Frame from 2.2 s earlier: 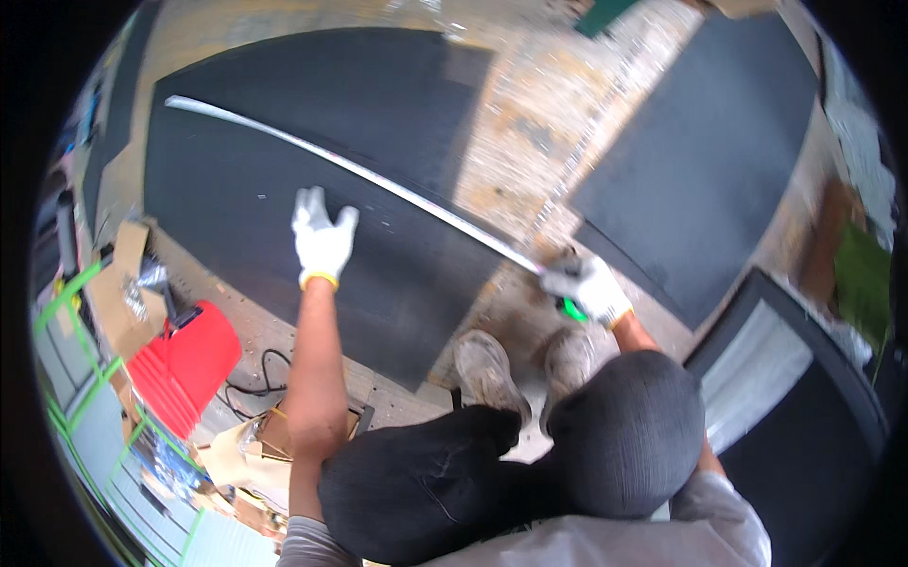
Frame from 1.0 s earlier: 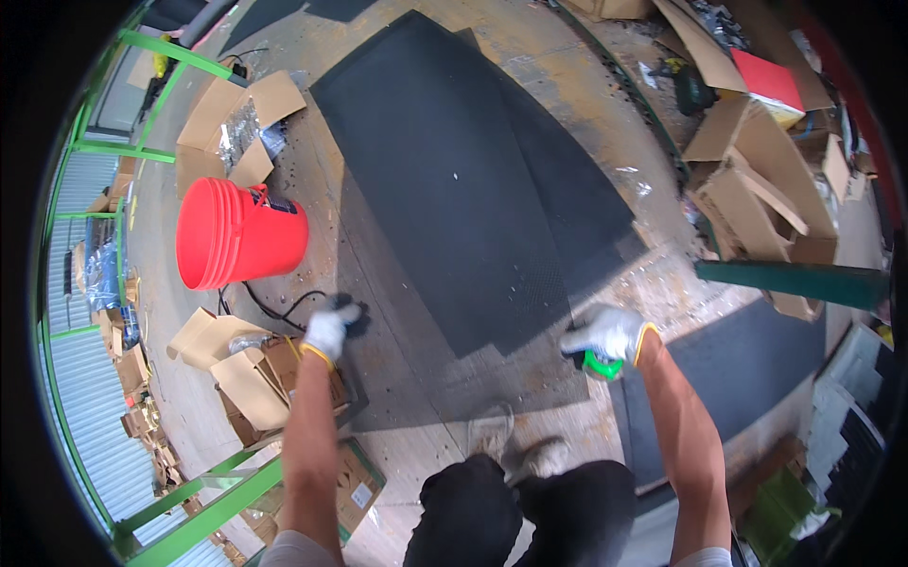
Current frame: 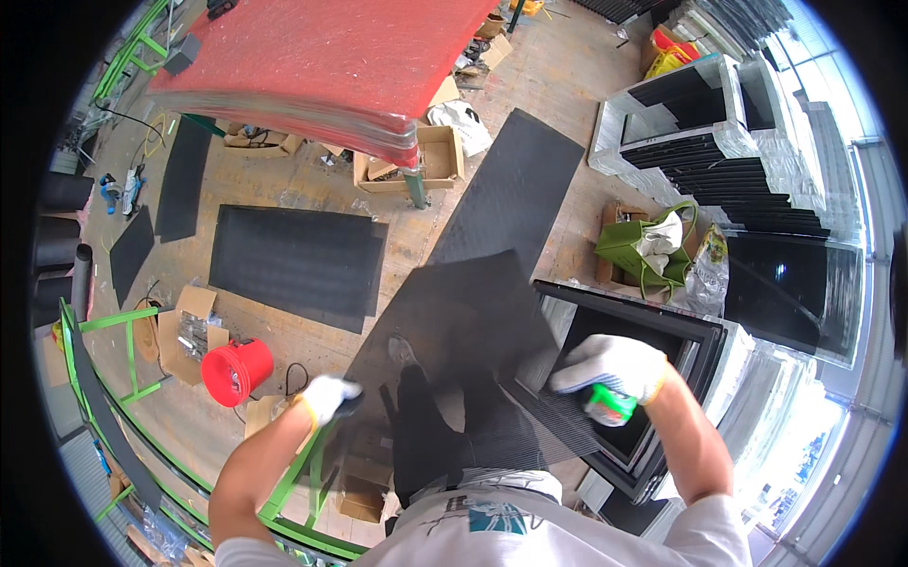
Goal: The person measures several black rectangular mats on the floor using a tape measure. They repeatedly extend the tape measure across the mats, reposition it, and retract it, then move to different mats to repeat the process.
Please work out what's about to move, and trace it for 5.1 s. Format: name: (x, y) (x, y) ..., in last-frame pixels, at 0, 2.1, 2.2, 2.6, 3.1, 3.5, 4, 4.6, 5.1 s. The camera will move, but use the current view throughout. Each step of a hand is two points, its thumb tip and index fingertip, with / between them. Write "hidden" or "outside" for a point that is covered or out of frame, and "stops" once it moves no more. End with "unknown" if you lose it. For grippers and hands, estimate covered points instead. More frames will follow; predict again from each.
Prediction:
green tape measure: (609, 405) (400, 262) (402, 264) (429, 279) (428, 282) (428, 288) (409, 281) (327, 293) (240, 238)
black mesh mat: (447, 361) (512, 210) stops
black mesh mat: (295, 264) (322, 276) (324, 277) (333, 292) (326, 289) (323, 286) (317, 288) (253, 312) (174, 273)
left hand: (358, 388)/(359, 388) (353, 350)/(351, 353) (352, 352)/(349, 355) (374, 373)/(373, 374) (363, 355)/(356, 358) (361, 357)/(355, 366) (353, 360)/(349, 361) (321, 400)/(315, 400) (222, 360)/(222, 359)
right hand: (573, 401)/(554, 388) (385, 264)/(389, 254) (387, 268)/(391, 257) (419, 288)/(424, 280) (413, 287)/(418, 278) (411, 293)/(419, 282) (391, 286)/(398, 287) (306, 306)/(317, 305) (225, 250)/(239, 246)

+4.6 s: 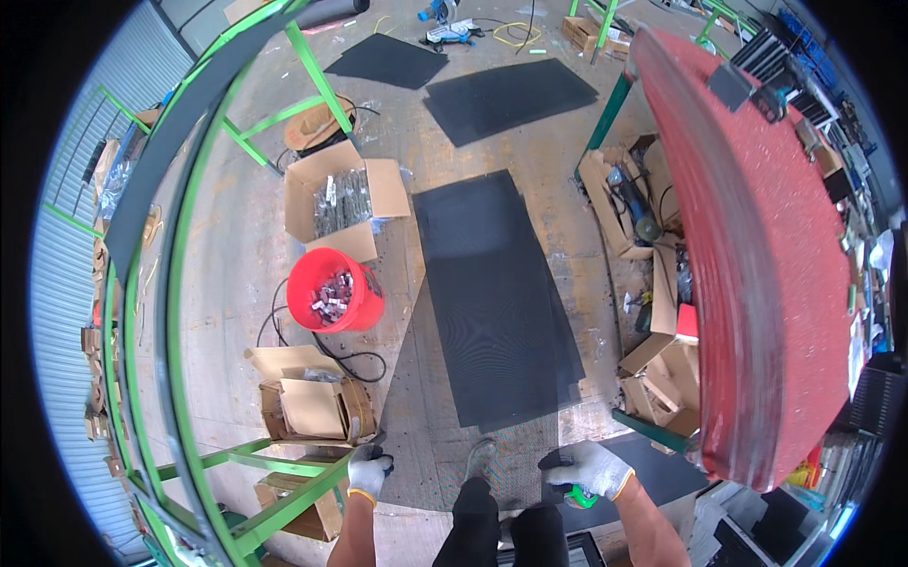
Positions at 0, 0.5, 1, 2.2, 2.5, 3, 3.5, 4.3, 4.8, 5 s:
green tape measure: (580, 495) (625, 383) (510, 218) (555, 509) (564, 487) (565, 414) (548, 454) (540, 469) (538, 452) (544, 439)
black mesh mat: (475, 369) (481, 265) (493, 122) stops
black mesh mat: hidden hidden (492, 308) (492, 308) (492, 308) (495, 336) (481, 354) (481, 351) (475, 343) (479, 327)
left hand: (390, 457)/(383, 447) (368, 327)/(369, 324) (401, 90)/(380, 61) (446, 454)/(445, 450) (444, 451)/(443, 448) (461, 414)/(448, 409) (422, 440)/(420, 440) (424, 450)/(419, 446) (414, 430)/(412, 425) (417, 413)/(417, 408)
right hand: (550, 476)/(545, 470) (596, 358)/(596, 362) (492, 190)/(494, 214) (526, 495)/(533, 484) (552, 472)/(553, 459) (563, 396)/(574, 385) (542, 437)/(545, 436) (531, 456)/(539, 448) (532, 433)/(534, 426) (541, 421)/(543, 414)

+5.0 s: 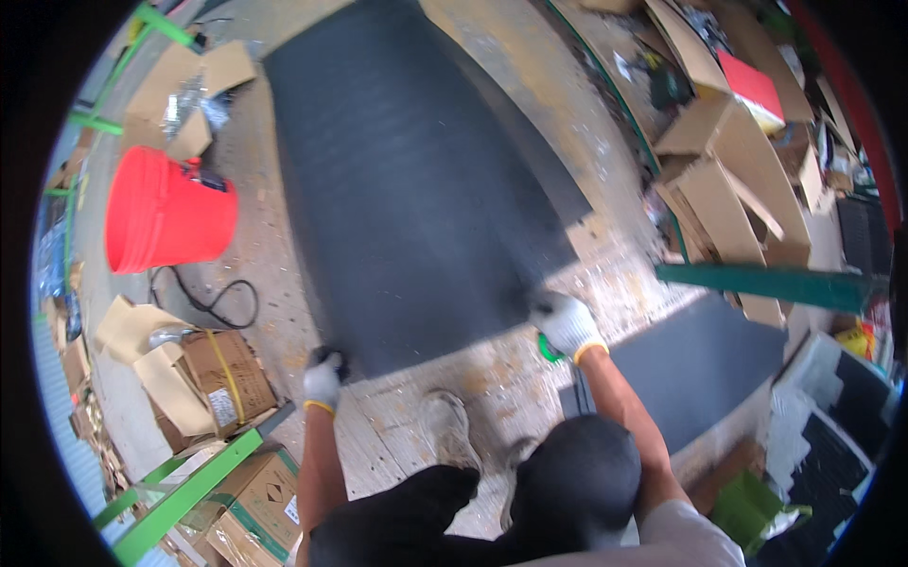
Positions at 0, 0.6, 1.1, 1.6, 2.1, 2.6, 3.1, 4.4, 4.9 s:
green tape measure: (550, 346) (555, 342) (557, 367) (564, 382) (531, 380) (522, 357) (612, 470) (299, 192) outside
black mesh mat: (404, 198) (405, 183) (397, 224) (382, 249) (387, 224) (366, 235) (358, 225) outside outside
narrow black mesh mat: hidden hidden (418, 231) (405, 245) (403, 229) (400, 202) stops
left hand: (336, 355)/(335, 348) (355, 350)/(344, 343) (344, 381)/(339, 376) (313, 393)/(306, 388) (325, 380)/(313, 382) (300, 390)/(295, 374) (207, 437)/(202, 416) (236, 218)/(282, 221) outside/(398, 550)
right hand: (536, 314)/(538, 300) (539, 311)/(552, 296) (550, 335)/(552, 326) (552, 351)/(555, 340) (509, 360)/(513, 336) (479, 341)/(492, 327) (472, 409)/(518, 370) (162, 183)/(292, 180) outside/(351, 535)

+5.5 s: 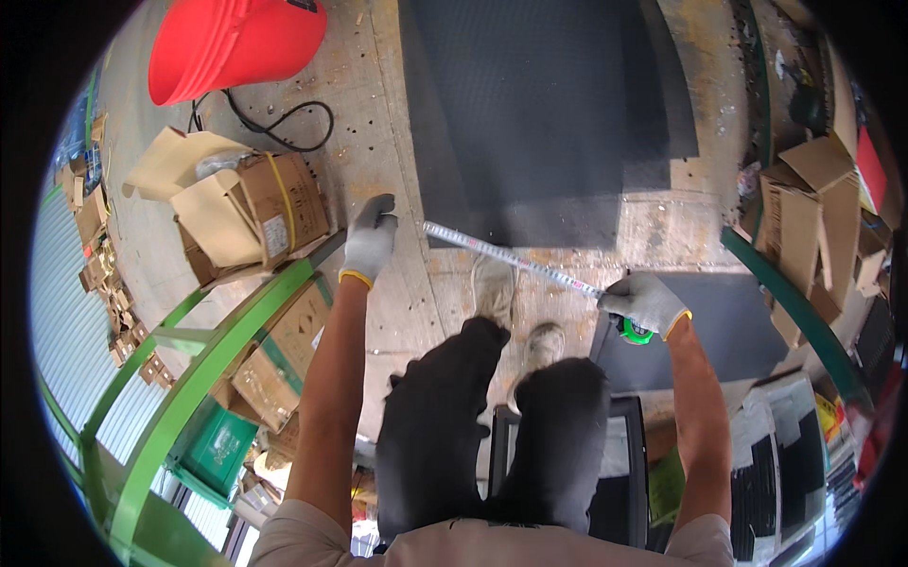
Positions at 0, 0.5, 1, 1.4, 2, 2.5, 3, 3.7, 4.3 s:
green tape measure: (634, 329) (610, 263) (662, 270) (660, 267) (581, 288) (595, 332) (550, 297) (539, 300) (537, 300)
left hand: (392, 214)/(390, 199) (428, 194)/(437, 165) (420, 194)/(431, 164) (420, 191)/(427, 161) (520, 192)/(506, 172) (557, 60)/(555, 77) (535, 141)/(534, 100) (526, 129)/(528, 87) unknown
right hand: (603, 304)/(606, 307) (574, 249)/(586, 251) (637, 250)/(651, 253) (637, 249)/(652, 251) (573, 257)/(570, 258) (591, 330)/(586, 330) (555, 271)/(549, 271) (553, 268)/(543, 277) (552, 267)/(542, 284)

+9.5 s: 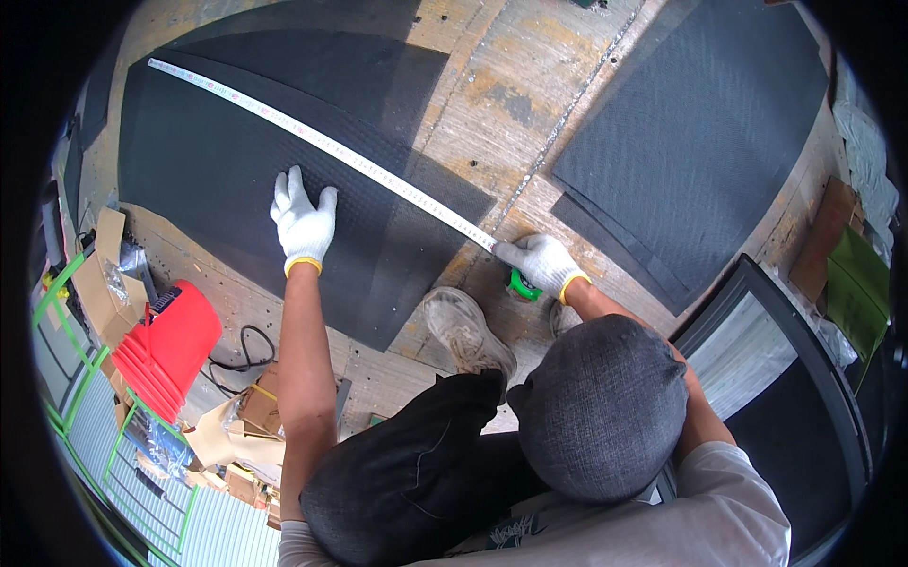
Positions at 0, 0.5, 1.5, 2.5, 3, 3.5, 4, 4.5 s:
right hand: (495, 248)/(514, 261) (496, 245)/(512, 262) (508, 232)/(522, 259) stops

